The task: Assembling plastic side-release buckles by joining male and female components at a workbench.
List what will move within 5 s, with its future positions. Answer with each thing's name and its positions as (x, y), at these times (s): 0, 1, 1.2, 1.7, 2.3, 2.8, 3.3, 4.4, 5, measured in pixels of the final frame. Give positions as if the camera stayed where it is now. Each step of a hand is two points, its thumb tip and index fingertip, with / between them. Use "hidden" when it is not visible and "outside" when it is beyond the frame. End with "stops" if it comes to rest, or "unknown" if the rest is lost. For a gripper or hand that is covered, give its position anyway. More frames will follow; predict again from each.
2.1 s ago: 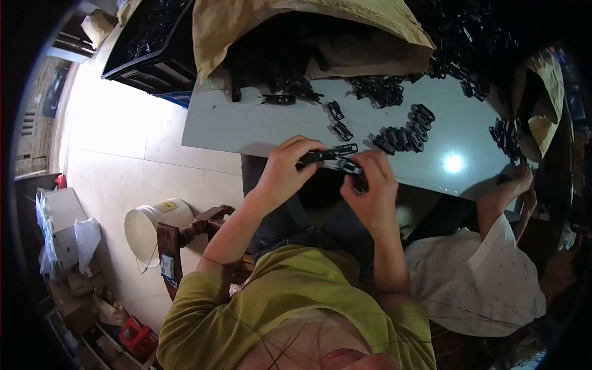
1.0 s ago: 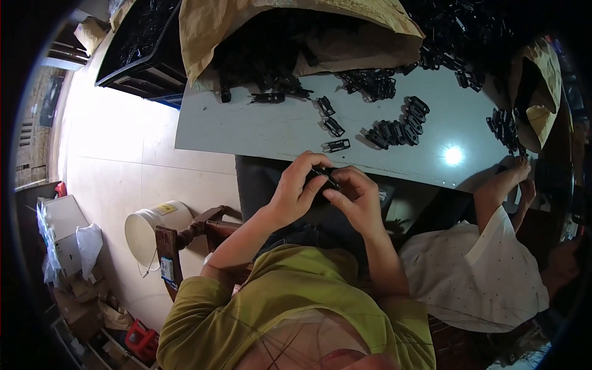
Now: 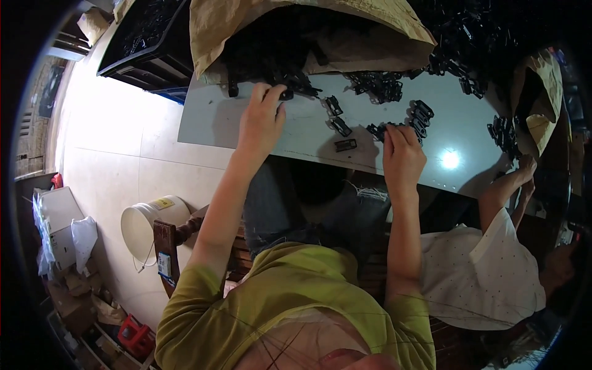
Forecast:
long black plastic buckle piece: (281, 95) (285, 95) (283, 99) (306, 136) (304, 154) (313, 171) hidden hidden hidden
short black buckle piece with metal spring: (376, 131) (370, 126) (372, 127) (363, 129) (333, 160) (336, 179) hidden hidden hidden
long black plastic buckle piece: hidden hidden hidden (298, 90) (298, 90) (298, 90) (296, 91) (317, 158) (317, 193)
short black buckle piece with metal spring: hidden hidden hidden hidden (389, 135) (389, 135) (385, 133) (343, 168) (338, 200)
left hand: (280, 105)/(284, 92) (294, 99)/(292, 87) (288, 106)/(285, 90) (305, 136)/(308, 119) (310, 160)/(315, 144) (319, 176)/(318, 159) (290, 95)/(285, 89) (330, 166)/(327, 156) (326, 202)/(324, 194)
right hand: (389, 132)/(388, 126) (376, 157)/(381, 146) (378, 134)/(379, 117) (367, 138)/(363, 122) (337, 168)/(333, 148) (330, 197)/(335, 182) (380, 142)/(386, 132) (338, 170)/(347, 155) (333, 211)/(340, 204)

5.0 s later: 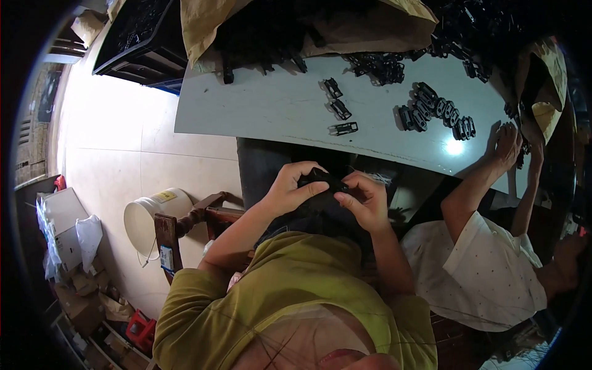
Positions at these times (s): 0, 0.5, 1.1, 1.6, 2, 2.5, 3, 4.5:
long black plastic buckle piece: (299, 63) (296, 64) (307, 83) (321, 147) (328, 155) (327, 162) (330, 159) hidden
short black buckle piece with metal spring: (406, 117) (404, 116) (378, 136) (353, 160) (354, 164) (346, 163) (349, 173) hidden
short black buckle piece with metal spring: hidden hidden (395, 124) (394, 123) (394, 123) (394, 123) (394, 123) (339, 125)
left hand: (327, 188)/(325, 180) (298, 86)/(306, 69) (313, 91)/(307, 75) (321, 154)/(332, 137) (321, 156)/(339, 137) (331, 166)/(345, 142) (328, 164)/(334, 147) (329, 118)/(327, 100)
right hand: (335, 197)/(341, 190) (400, 121)/(411, 101) (376, 144)/(377, 125) (352, 163)/(351, 145) (356, 165)/(355, 146) (349, 170)/(350, 150) (335, 176)/(344, 176) (347, 138)/(348, 116)

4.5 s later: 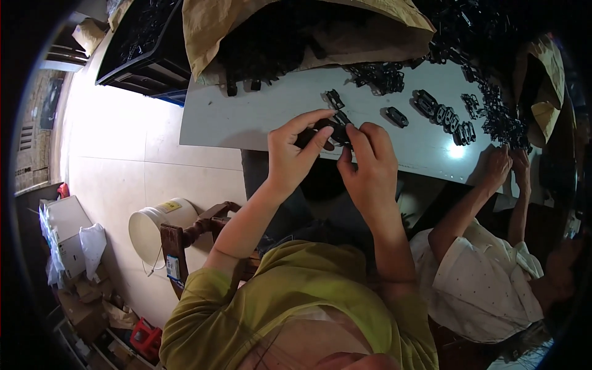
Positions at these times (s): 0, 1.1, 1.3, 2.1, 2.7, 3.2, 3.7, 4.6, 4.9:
long black plastic buckle piece: (256, 83) (255, 81) (240, 87) (315, 145) (327, 169) hidden hidden hidden hidden
short black buckle piece with metal spring: (396, 117) (391, 121) (391, 126) (335, 147) (354, 175) hidden hidden hidden hidden
long black plastic buckle piece: (232, 87) (232, 87) (232, 87) (232, 87) (232, 87) (232, 87) (229, 92) (316, 131) (311, 134)
short black buckle piece with metal spring: hidden hidden hidden hidden hidden hidden hidden (344, 130) (332, 137)
left hand: (332, 129)/(329, 111) (259, 85)/(249, 72) (246, 86)/(238, 73) (316, 142)/(328, 124) (334, 178)/(344, 154) (285, 135)/(288, 122) (232, 93)/(224, 80) (309, 125)/(312, 122) (317, 128)/(320, 122)
right hand: (350, 148)/(350, 126) (390, 124)/(396, 113) (390, 129)/(396, 117) (345, 156)/(338, 136) (346, 188)/(348, 173) (419, 113)/(433, 96) (428, 106)/(437, 93) (350, 131)/(350, 113) (337, 146)/(332, 127)

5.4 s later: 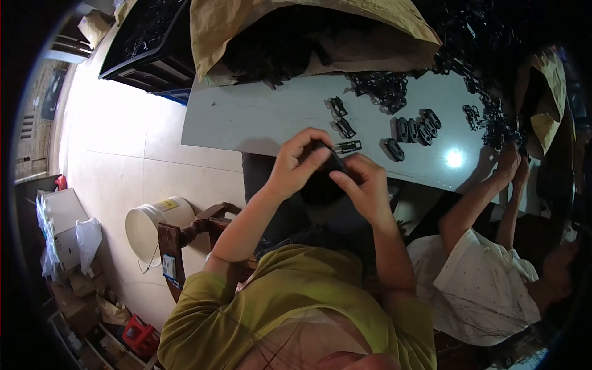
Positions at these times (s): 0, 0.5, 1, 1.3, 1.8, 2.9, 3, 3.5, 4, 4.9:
long black plastic buckle piece: hidden (253, 82) (313, 149) (323, 153) (315, 149) hidden hidden hidden hidden hidden
short black buckle piece with metal spring: (394, 150) (394, 153) (347, 158) (340, 161) (331, 162) hidden hidden hidden hidden hidden
long black plastic buckle piece: hidden hidden hidden hidden hidden (272, 88) (278, 101) (312, 153) (314, 177) hidden
short black buckle piece with metal spring: (401, 129) (401, 129) (401, 129) (401, 129) (401, 129) (385, 153) (384, 154) (340, 159) (341, 185) hidden
left hand: (319, 146)/(323, 138) (253, 89)/(250, 74) (317, 159)/(321, 139) (329, 165)/(334, 135) (312, 143)/(313, 136) (266, 95)/(267, 80) (271, 108)/(274, 93) (314, 161)/(326, 141) (324, 182)/(323, 172) (279, 83)/(277, 70)
right hand: (337, 175)/(341, 166) (392, 155)/(399, 144) (349, 166)/(349, 146) (340, 172)/(342, 152) (352, 165)/(354, 158) (384, 156)/(391, 144) (380, 159)/(386, 144) (345, 167)/(342, 146) (335, 193)/(347, 185) (401, 132)/(410, 121)

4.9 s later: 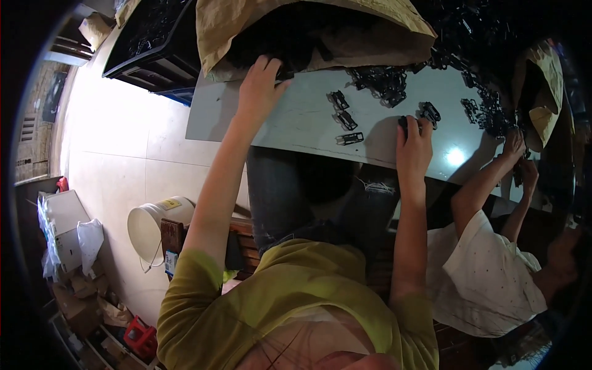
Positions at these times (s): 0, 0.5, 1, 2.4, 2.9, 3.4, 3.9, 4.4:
long black plastic buckle piece: (282, 74) (282, 111) (324, 154) hidden hidden hidden hidden hidden
short black buckle piece with metal spring: (404, 127) (397, 146) (352, 160) hidden hidden hidden hidden hidden
long black plastic buckle piece: hidden hidden hidden (282, 75) (296, 116) (323, 151) (312, 133) hidden
short black buckle piece with metal spring: (419, 124) (419, 124) (419, 124) (412, 128) (394, 148) (343, 150) (322, 140) hidden
short black buckle piece with metal spring: hidden (427, 119) (427, 119) (427, 119) (427, 119) (427, 119) (427, 119) (401, 124)
left hand: (282, 78)/(280, 66) (282, 121)/(281, 106) (328, 160)/(333, 140) (288, 73)/(274, 62) (290, 128)/(287, 109) (328, 159)/(333, 139) (313, 124)/(316, 123) (287, 72)/(278, 59)
right hand: (401, 126)/(410, 115) (396, 149)/(403, 136) (354, 169)/(353, 149) (413, 132)/(418, 123) (391, 150)/(397, 140) (341, 164)/(342, 143) (352, 162)/(354, 148) (403, 131)/(410, 126)

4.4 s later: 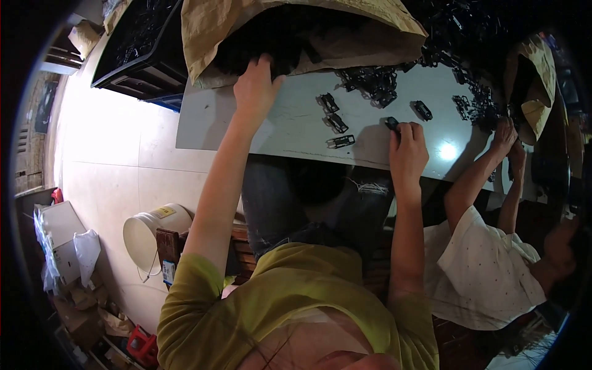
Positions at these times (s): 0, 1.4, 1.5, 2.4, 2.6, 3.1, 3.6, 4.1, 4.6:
long black plastic buckle piece: (275, 70) (307, 154) (308, 164) hidden hidden hidden hidden hidden hidden
short black buckle piece with metal spring: (393, 125) (339, 157) (338, 166) hidden hidden hidden hidden hidden hidden
long black plastic buckle piece: hidden hidden hidden (276, 77) (282, 98) (320, 149) (330, 153) (340, 158) (280, 107)
short black buckle piece with metal spring: (423, 110) (423, 110) (423, 110) (390, 122) (385, 137) (338, 149) (348, 158) (359, 167) (291, 117)
left hand: (276, 76)/(267, 63) (319, 159)/(325, 140) (318, 168)/(325, 150) (275, 84)/(268, 71) (282, 108)/(276, 93) (325, 153)/(332, 131) (335, 160)/(341, 146) (344, 162)/(351, 150) (288, 95)/(288, 92)
right hand: (395, 131)/(402, 126) (337, 166)/(341, 142) (339, 175)/(344, 157) (388, 122)/(396, 114) (382, 141)/(387, 128) (345, 159)/(342, 138) (338, 171)/(346, 166) (351, 177)/(357, 170) (428, 113)/(445, 101)

